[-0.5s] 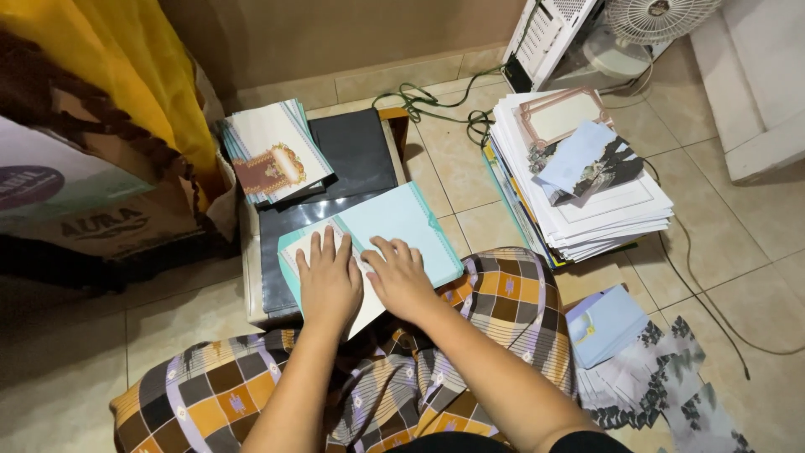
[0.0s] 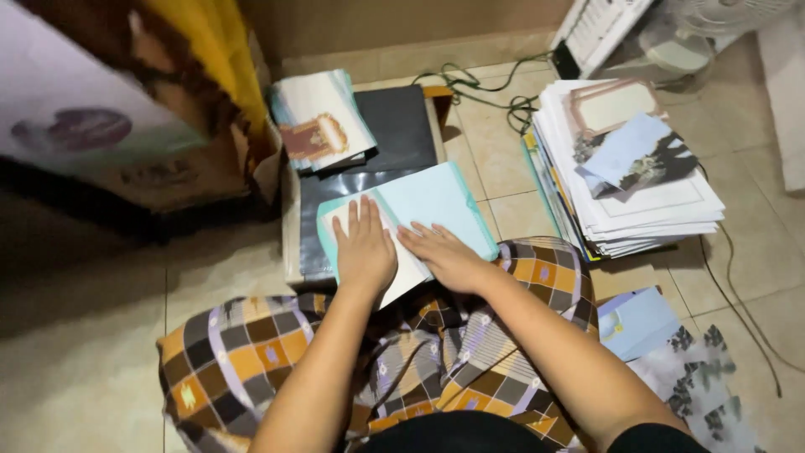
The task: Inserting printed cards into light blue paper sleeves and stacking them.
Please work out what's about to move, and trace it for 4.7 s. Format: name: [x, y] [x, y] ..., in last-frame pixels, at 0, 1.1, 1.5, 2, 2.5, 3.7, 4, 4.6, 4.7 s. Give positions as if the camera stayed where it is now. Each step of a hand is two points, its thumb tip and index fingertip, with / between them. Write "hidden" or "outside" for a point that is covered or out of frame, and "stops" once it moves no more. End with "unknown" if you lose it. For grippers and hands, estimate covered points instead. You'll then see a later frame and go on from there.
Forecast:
folded cream and teal card with brown ornament: [375, 252] [375, 244] [375, 246] [373, 246] [359, 226] [314, 120] stops
light blue card sheet with teal edges: [421, 216] [421, 216] [421, 216] [421, 216] [421, 216] [421, 216] [421, 216] [413, 237] [414, 238]
left hand: [384, 232]/[373, 205] [387, 227]/[377, 199] [398, 248]/[384, 218] [406, 254]/[383, 219] [380, 235]/[382, 237] [364, 238]/[336, 212] [366, 234]/[327, 207] [408, 248]/[405, 223] [413, 252]/[421, 249]
right hand: [427, 252]/[396, 234] [405, 229]/[389, 203] [406, 232]/[390, 209] [417, 254]/[401, 230] [456, 218]/[428, 223] [357, 141]/[371, 129] [460, 210]/[474, 190] [467, 237]/[486, 219] [473, 240]/[486, 219]

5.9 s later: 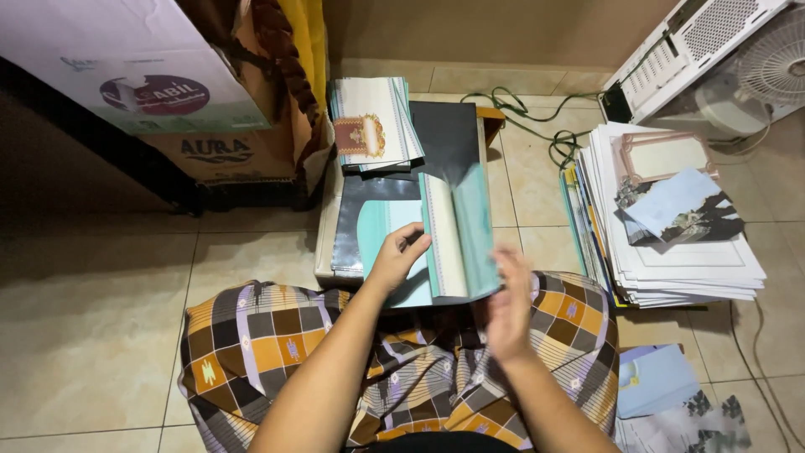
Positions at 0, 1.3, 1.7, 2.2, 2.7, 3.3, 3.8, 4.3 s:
light blue card sheet with teal edges: [453, 239] [435, 252] [434, 254] [436, 250] [432, 253] [434, 250] [425, 260] [438, 252]
left hand: [432, 236]/[437, 228] [441, 233]/[447, 211] [440, 233]/[444, 207] [438, 231]/[439, 205] [438, 234]/[436, 207] [440, 230]/[438, 203] [433, 232]/[431, 205] [445, 250]/[442, 218]
right hand: [493, 284]/[489, 251] [467, 276]/[452, 244] [464, 265]/[450, 236] [457, 230]/[447, 203] [458, 241]/[450, 216] [465, 260]/[454, 231] [457, 277]/[444, 249] [459, 235]/[457, 205]

